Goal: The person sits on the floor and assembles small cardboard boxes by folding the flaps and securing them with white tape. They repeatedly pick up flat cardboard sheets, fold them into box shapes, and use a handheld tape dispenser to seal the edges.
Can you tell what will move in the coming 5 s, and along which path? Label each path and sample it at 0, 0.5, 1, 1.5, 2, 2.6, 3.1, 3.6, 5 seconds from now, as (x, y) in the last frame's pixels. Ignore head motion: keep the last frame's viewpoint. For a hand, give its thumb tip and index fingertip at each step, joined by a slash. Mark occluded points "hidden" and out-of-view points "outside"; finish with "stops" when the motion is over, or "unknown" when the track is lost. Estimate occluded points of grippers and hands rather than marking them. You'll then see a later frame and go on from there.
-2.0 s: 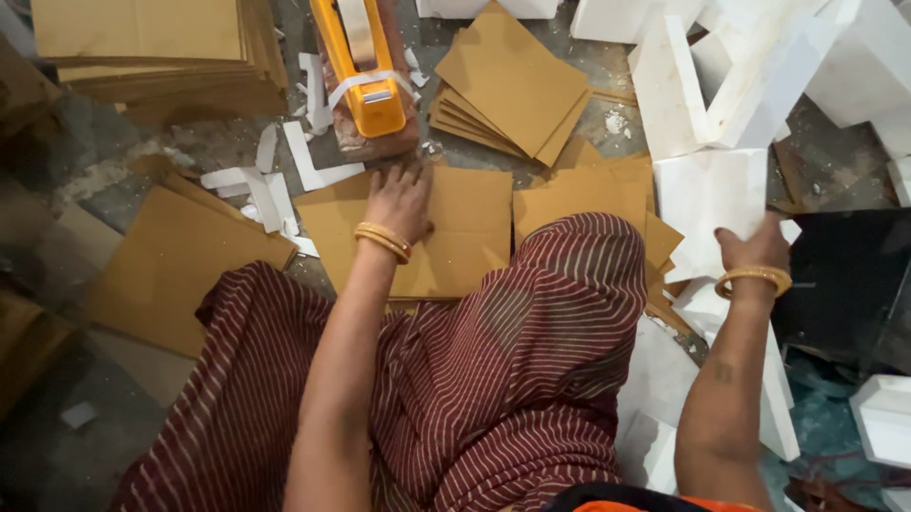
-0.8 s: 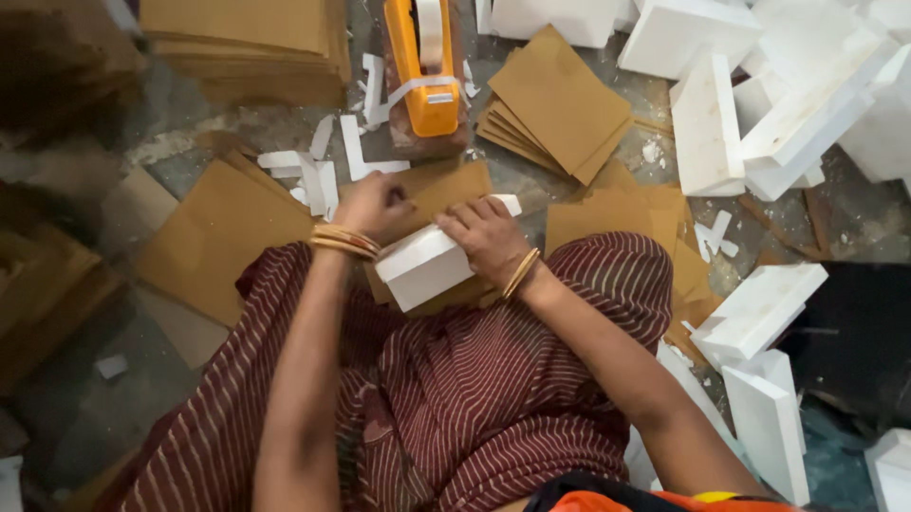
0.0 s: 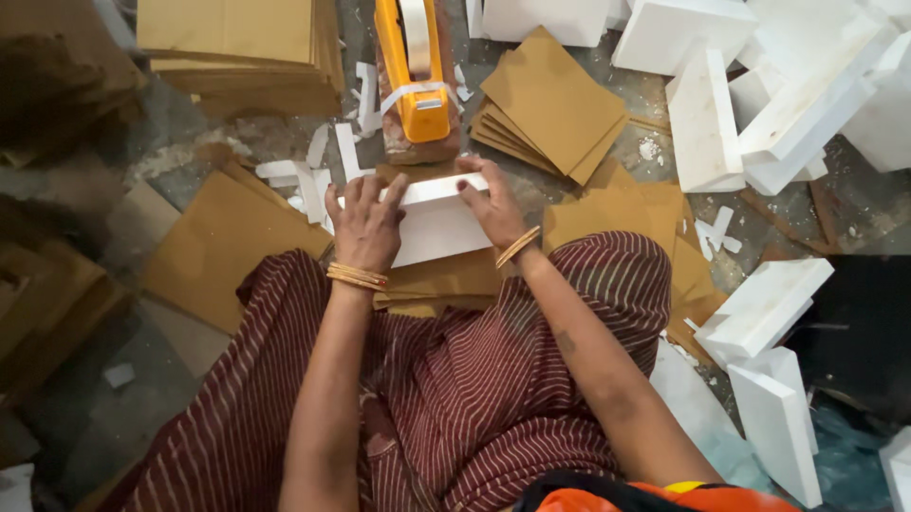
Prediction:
white L-shaped foam piece: (431, 220) (443, 220) (444, 212) (444, 215) (442, 215) (429, 181) (454, 177) (454, 175) (426, 186)
small creased brown cardboard sheet: (552, 98) (552, 98) (547, 91) (556, 67) (534, 100) (419, 244) (467, 207) (462, 220) (437, 214)
left hand: (401, 211)/(403, 176) (417, 213)/(396, 187) (418, 208)/(400, 185) (411, 209)/(398, 187) (412, 208)/(393, 187) (413, 202)/(401, 181) (435, 200)/(409, 177) (425, 203)/(408, 180) (410, 206)/(397, 179)
right hand: (457, 184)/(459, 159) (499, 154)/(494, 133) (565, 97)/(600, 47) (588, 95)/(589, 75) (554, 143)/(539, 126) (454, 273)/(432, 248) (450, 249)/(439, 223) (492, 225)/(481, 197) (488, 102)/(478, 91)

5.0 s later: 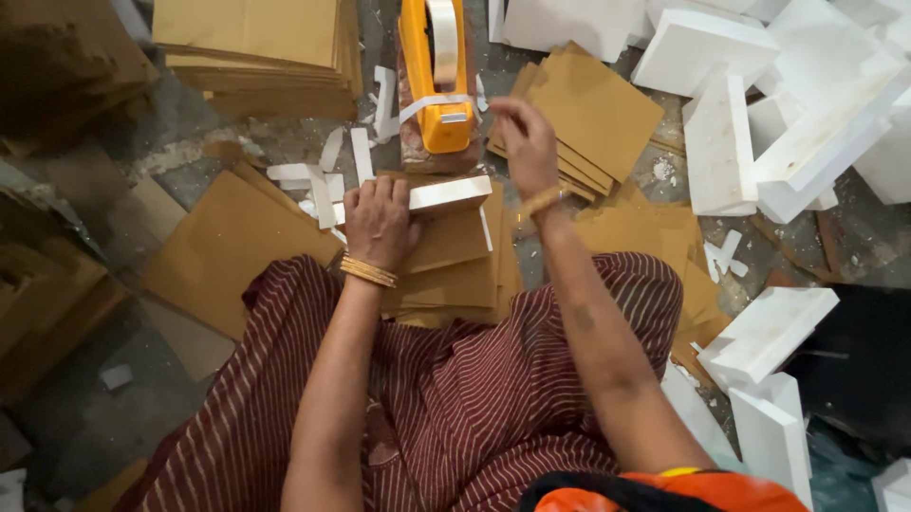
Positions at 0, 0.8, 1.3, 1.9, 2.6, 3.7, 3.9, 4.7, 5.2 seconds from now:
white L-shaped foam piece: (431, 199) (422, 180) (430, 174) (431, 191) (440, 220) (443, 196) (453, 194) (486, 168) (494, 166)
small creased brown cardboard sheet: (441, 232) (431, 223) (440, 219) (442, 228) (454, 248) (444, 237) (451, 235) (505, 206) (520, 203)
left hand: (413, 218)/(402, 191) (415, 203)/(398, 177) (417, 202)/(401, 177) (417, 212)/(406, 186) (435, 225)/(421, 199) (402, 219)/(407, 183) (384, 215)/(384, 180) (418, 198)/(416, 162) (455, 187)/(436, 158)
right hand: (501, 119)/(492, 107) (468, 197)/(462, 195) (472, 193)/(491, 186) (488, 162)/(479, 161) (479, 185)/(476, 190) (495, 212)/(492, 178) (521, 193)/(506, 160) (454, 211)/(450, 206) (456, 213)/(449, 201)

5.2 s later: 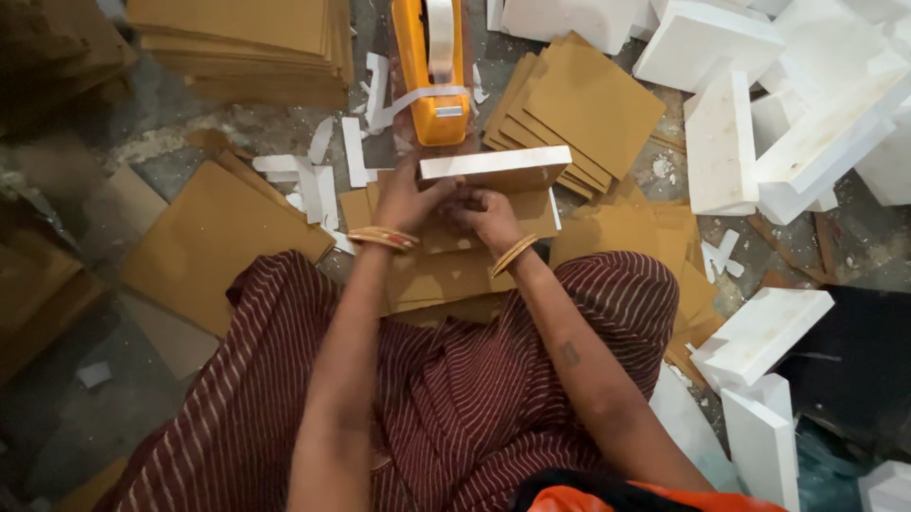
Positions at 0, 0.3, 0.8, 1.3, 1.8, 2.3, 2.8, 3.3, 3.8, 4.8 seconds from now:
white L-shaped foam piece: (494, 165) (493, 168) (529, 165) (489, 223) (467, 221) (481, 140) (416, 188) (416, 192) (423, 172) (421, 174)
small creased brown cardboard sheet: (520, 203) (514, 204) (476, 222) (488, 257) (481, 263) (506, 194) (430, 229) (434, 230) (433, 216) (438, 214)
left hand: (454, 187)/(435, 156) (453, 196)/(433, 147) (440, 199)/(426, 153) (445, 233)/(433, 203) (443, 240)/(426, 215) (460, 224)/(435, 179) (414, 212)/(403, 181) (413, 214)/(404, 179) (416, 195)/(411, 166) (419, 195)/(415, 161)
right hand: (454, 212)/(447, 200) (459, 220)/(451, 215) (444, 143)/(445, 140) (458, 199)/(462, 199) (459, 207)/(469, 181) (518, 212)/(526, 194) (503, 212)/(506, 191) (454, 85)/(449, 96) (459, 203)/(456, 200) (447, 146)/(442, 150)

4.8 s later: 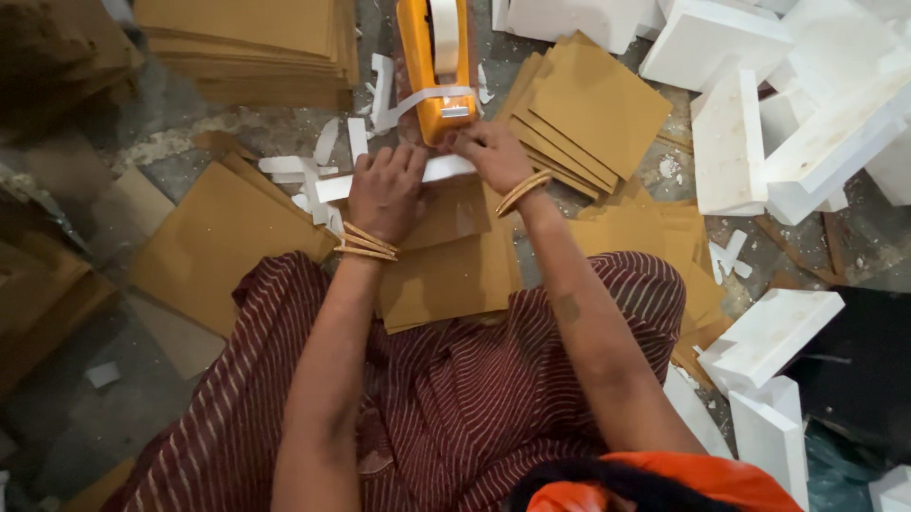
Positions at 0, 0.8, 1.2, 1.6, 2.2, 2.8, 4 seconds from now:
white L-shaped foam piece: (427, 172) (450, 217) (481, 190) (478, 188) (495, 162) (495, 160) (486, 238)
large creased brown cardboard sheet: hidden (444, 196) hidden hidden hidden hidden (462, 217)
small creased brown cardboard sheet: (444, 212) (454, 245) (479, 227) (478, 227) (518, 199) (522, 199) (488, 267)
left hand: (425, 193)/(421, 159) (433, 216)/(438, 198) (411, 206)/(414, 175) (418, 203)/(418, 173) (437, 183)/(430, 158) (457, 177)/(440, 148) (430, 243)/(436, 213)
right hand: (453, 144)/(448, 148) (493, 202)/(490, 174) (545, 206)/(544, 172) (495, 87)/(487, 85) (459, 199)/(455, 194) (456, 198)/(454, 200) (463, 208)/(476, 201)

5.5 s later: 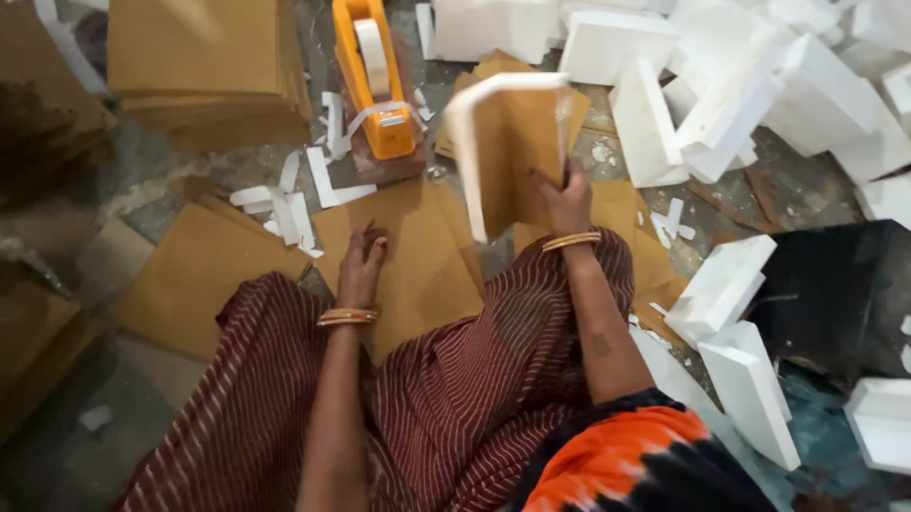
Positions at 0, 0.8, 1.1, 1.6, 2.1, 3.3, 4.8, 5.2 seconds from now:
white L-shaped foam piece: (646, 125) (646, 125) (629, 123) (619, 120) (402, 279) (416, 277) (462, 194) (436, 198)
large creased brown cardboard sheet: (406, 263) (389, 276) (387, 278) (387, 285) (356, 223) (341, 223) (380, 268) (381, 267)
left hand: (385, 240)/(370, 221) (377, 282)/(356, 237) (380, 291)/(355, 239) (352, 247)/(343, 233) (333, 230)/(333, 220) (320, 244)/(307, 222) (330, 277)/(331, 250) (352, 276)/(327, 215)
right hand: (527, 173)/(540, 160) (503, 135)/(523, 93) (626, 158)/(665, 123) (609, 181)/(664, 151) (454, 304)/(414, 287) (478, 313)/(458, 289) (485, 268)/(490, 239) (471, 273)/(471, 240)

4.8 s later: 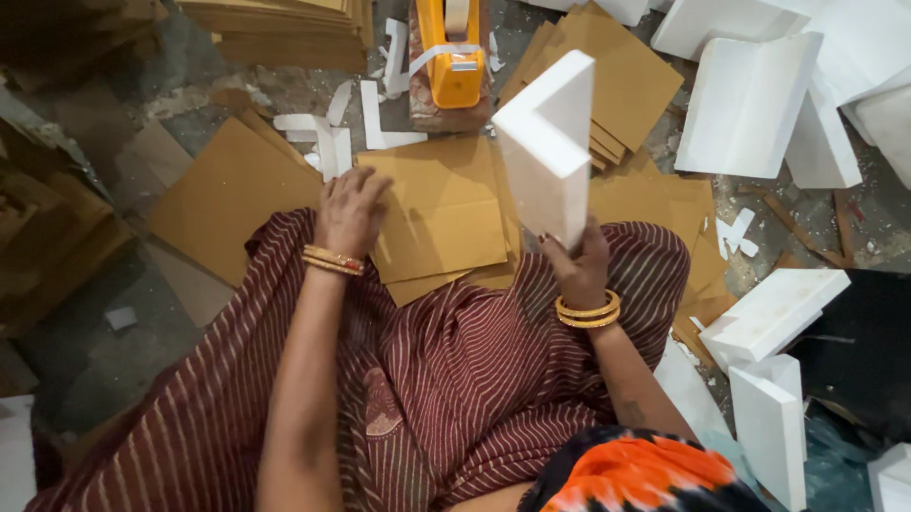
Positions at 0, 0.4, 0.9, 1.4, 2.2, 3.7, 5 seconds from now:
white L-shaped foam piece: (548, 149) (520, 148) (446, 229) (440, 212) (447, 164) (447, 169) (451, 132)
large creased brown cardboard sheet: (431, 210) (432, 209) (427, 161) (421, 275) (453, 238) stops
small creased brown cardboard sheet: (618, 75) (618, 75) (618, 75) (618, 75) (621, 45) (593, 66) (461, 170)
left hand: (379, 208)/(385, 180) (400, 212)/(388, 142) (385, 178)/(379, 152) (449, 207)/(425, 177) (428, 169)/(417, 134) (421, 164)/(411, 132) (428, 157)/(430, 128)
right hand: (547, 235)/(560, 205) (532, 237)/(541, 201) (497, 257)/(462, 238) (458, 251)/(436, 216) (598, 88)/(618, 58) (602, 116)/(589, 88) (499, 176)/(494, 155)

